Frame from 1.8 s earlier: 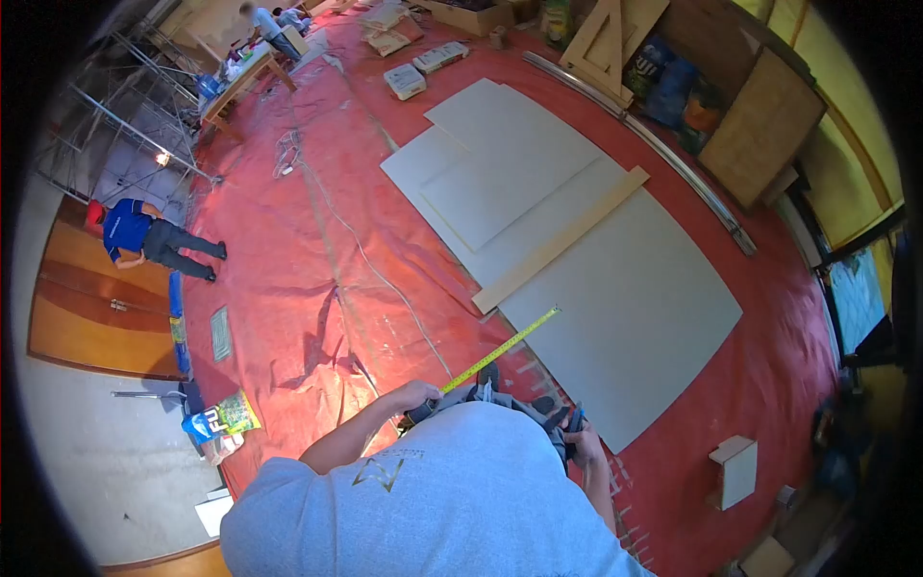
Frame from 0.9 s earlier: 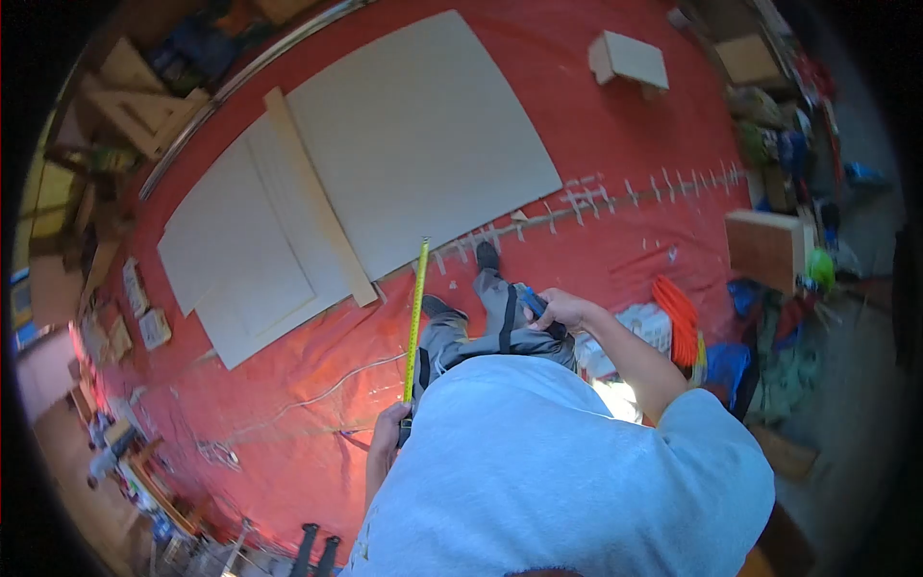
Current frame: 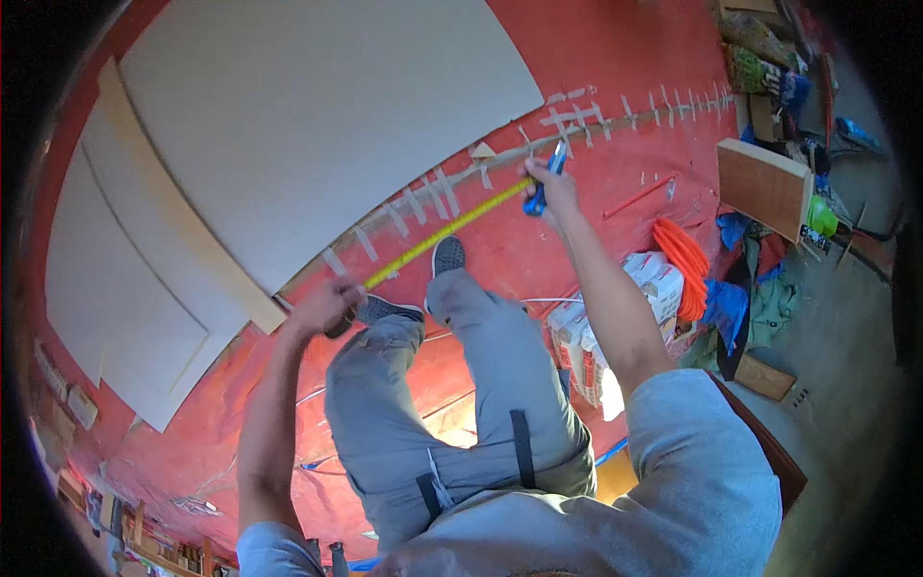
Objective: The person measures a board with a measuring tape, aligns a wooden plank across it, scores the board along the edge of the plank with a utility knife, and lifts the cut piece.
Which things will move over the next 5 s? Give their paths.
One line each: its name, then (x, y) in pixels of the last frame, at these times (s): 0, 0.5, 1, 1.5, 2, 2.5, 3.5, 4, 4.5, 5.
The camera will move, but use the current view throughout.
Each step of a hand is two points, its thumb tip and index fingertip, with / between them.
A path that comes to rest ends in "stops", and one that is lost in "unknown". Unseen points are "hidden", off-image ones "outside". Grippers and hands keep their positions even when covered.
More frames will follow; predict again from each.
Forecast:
yellow and black measuring tape: (342, 319) (343, 232) (309, 245) (302, 272) (286, 288) stops
blue and black utility knife: (545, 180) (509, 131) (560, 89) (562, 87) (528, 96) (402, 136) (360, 159) (351, 197) (383, 219) (363, 181)
black-framed eyeglasses: hidden hidden hidden hidden hidden hidden (317, 209) (347, 232) hidden hidden
left hand: (360, 292)/(357, 306) (363, 209)/(360, 220) (324, 225)/(321, 234) (315, 250)/(313, 260) (292, 265)/(287, 275) (291, 262)/(287, 274) (290, 271)/(285, 278) (290, 269)/(283, 277) stops
right hand: (527, 166)/(525, 165) (495, 120)/(495, 118) (547, 89)/(548, 90) (543, 86)/(545, 84) (519, 82)/(522, 82) (391, 130)/(375, 120) (341, 173)/(335, 167) (372, 198)/(356, 187) (382, 192)/(366, 187) (345, 172)/(344, 174)

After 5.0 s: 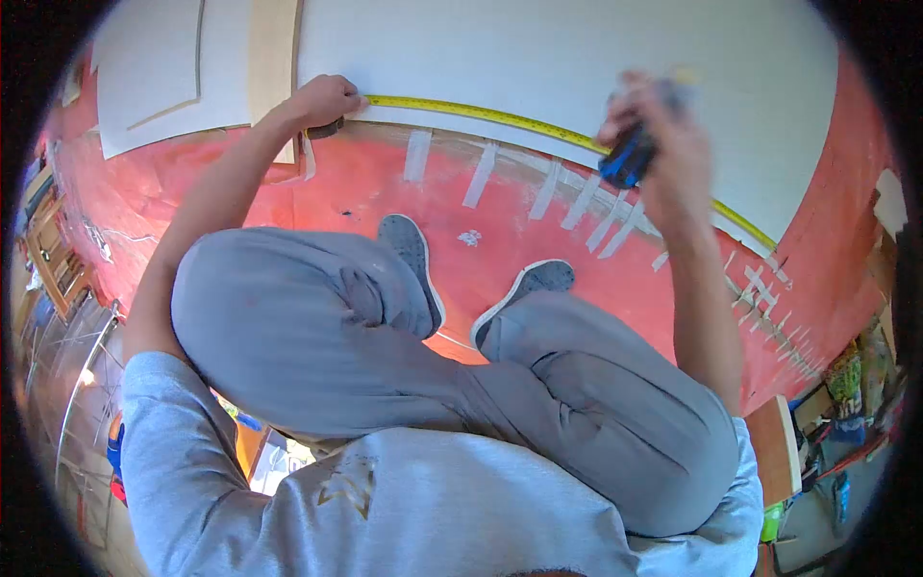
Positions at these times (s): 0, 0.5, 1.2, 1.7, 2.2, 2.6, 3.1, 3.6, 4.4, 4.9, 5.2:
blue and black utility knife: (643, 137) (564, 196) (530, 219) (524, 203) (510, 187) (500, 175) (482, 171) (479, 168) (479, 169) (469, 164) (469, 160)
right hand: (644, 89)/(622, 84) (555, 188)/(561, 158) (526, 251)/(523, 183) (528, 213)/(519, 169) (518, 174)/(508, 160) (502, 164)/(489, 155) (481, 157)/(481, 145) (478, 158)/(479, 144) (476, 158)/(481, 140) (464, 146)/(461, 160) (465, 141)/(459, 152)

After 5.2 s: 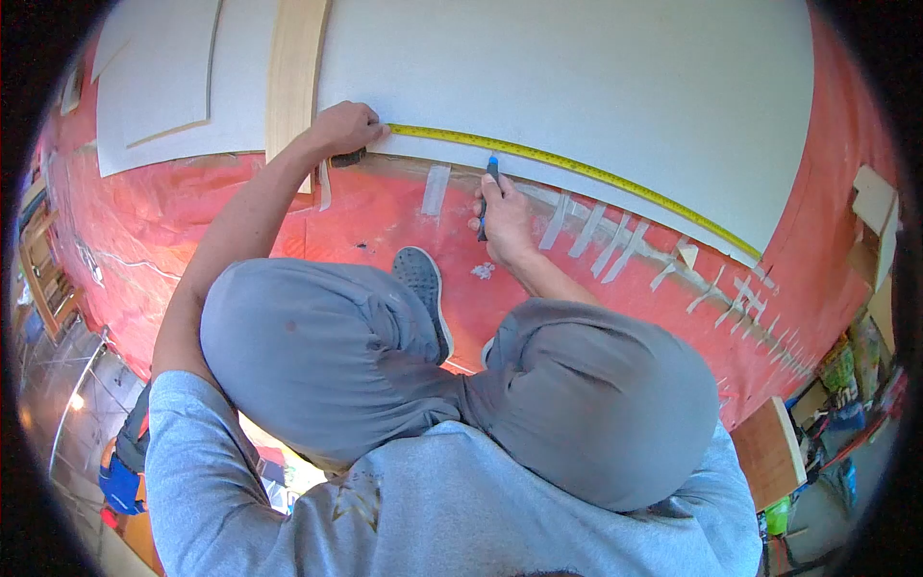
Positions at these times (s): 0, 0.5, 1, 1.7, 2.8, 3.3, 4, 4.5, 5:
yellow and black measuring tape: (349, 154) (348, 153) (346, 151) (432, 133) outside outside hidden hidden hidden
blue and black utility knife: (489, 195) (488, 195) (564, 191) (731, 246) (759, 78) outside hidden hidden hidden
left hand: (387, 130)/(369, 132) (387, 128)/(369, 133) (387, 130)/(368, 135) (486, 118)/(449, 129) outside outside unknown
right hand: (486, 177)/(479, 187) (484, 180)/(477, 190) (555, 180)/(551, 182) (729, 255)/(728, 226) (754, 85)/(769, 91) outside/(779, 7) unknown

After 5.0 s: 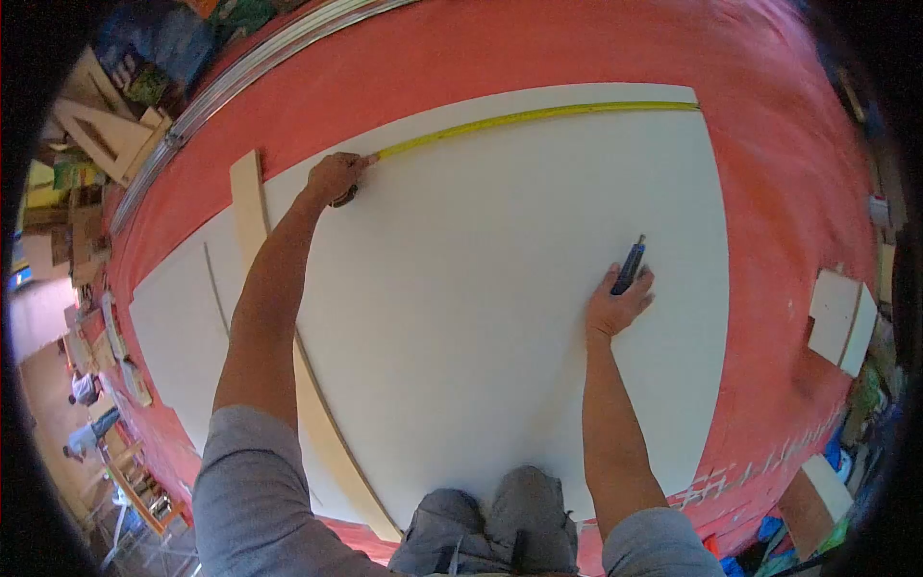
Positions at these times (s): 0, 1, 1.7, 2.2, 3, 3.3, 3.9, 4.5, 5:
yellow and black measuring tape: (343, 193) (314, 192) stops
blue and black utility knife: (630, 267) (602, 242) (383, 154) (379, 152) (380, 153) (381, 152) (366, 148) (362, 147) (358, 140)
left hand: (377, 159)/(358, 174) (336, 155)/(321, 170) stops
right hand: (616, 268)/(647, 268) (583, 252)/(590, 255) (380, 162)/(387, 148) (375, 159)/(387, 146) (378, 158)/(389, 144) (379, 158)/(390, 145) (368, 148)/(366, 158) (359, 163)/(373, 148) (353, 159)/(363, 146)

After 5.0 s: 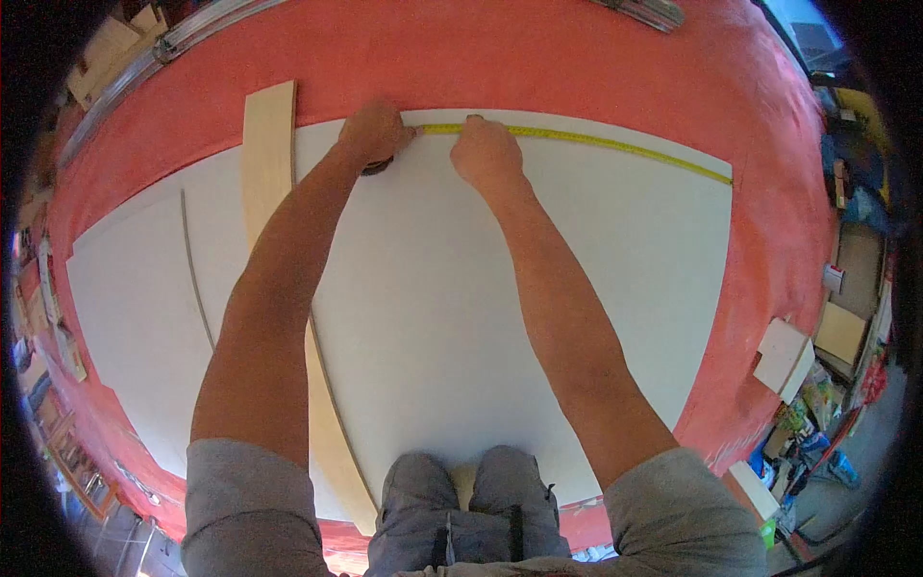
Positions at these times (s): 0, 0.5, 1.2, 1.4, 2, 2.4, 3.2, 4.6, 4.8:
yellow and black measuring tape: (378, 163) (379, 165) (480, 306) (580, 308) (424, 316) (383, 324) (382, 321) (384, 330) (385, 330)
blue and black utility knife: (475, 121) (566, 237) (565, 239) (566, 212) (567, 238) (520, 194) (481, 154) (565, 327) (556, 370)
left hand: (420, 130)/(388, 133) (420, 132)/(387, 138) (525, 269)/(506, 263) (624, 285)/(612, 275) (436, 268)/(424, 265) (371, 282)/(374, 292) (370, 281)/(374, 295) (370, 284)/(374, 296) (365, 279)/(366, 281)
right hand: (467, 142)/(475, 129) (565, 248)/(569, 235) (565, 252)/(568, 239) (571, 256)/(564, 239) (566, 251)/(570, 237) (521, 209)/(532, 193) (482, 165)/(492, 147) (559, 339)/(566, 331) (566, 372)/(556, 374)

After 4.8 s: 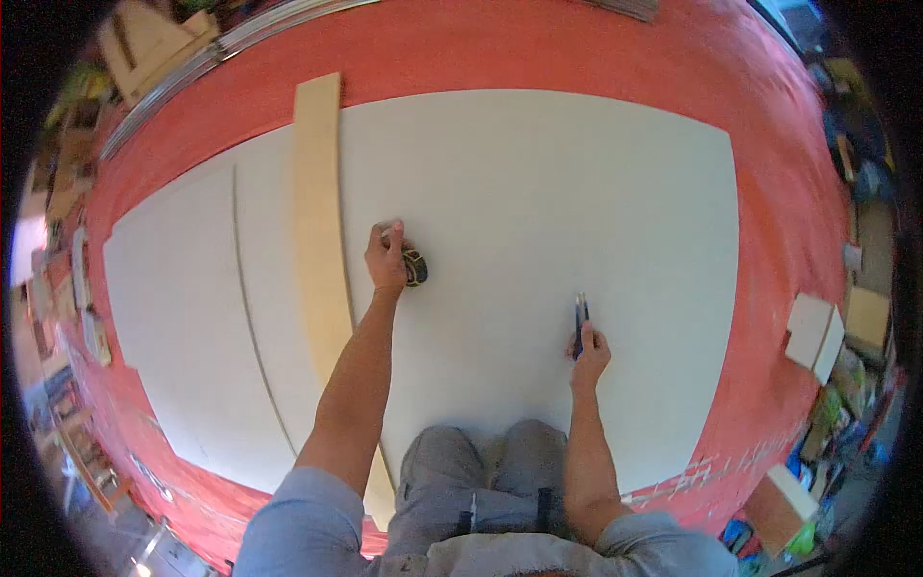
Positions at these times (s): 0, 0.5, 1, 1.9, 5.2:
yellow and black measuring tape: (412, 265) (316, 325) (288, 360) stops
long wooden plank: (320, 281) (320, 281) (335, 303) (337, 327) hidden
left hand: (397, 223)/(398, 231) (305, 291)/(290, 287) (346, 353)/(315, 335) (364, 390)/(329, 386) unknown

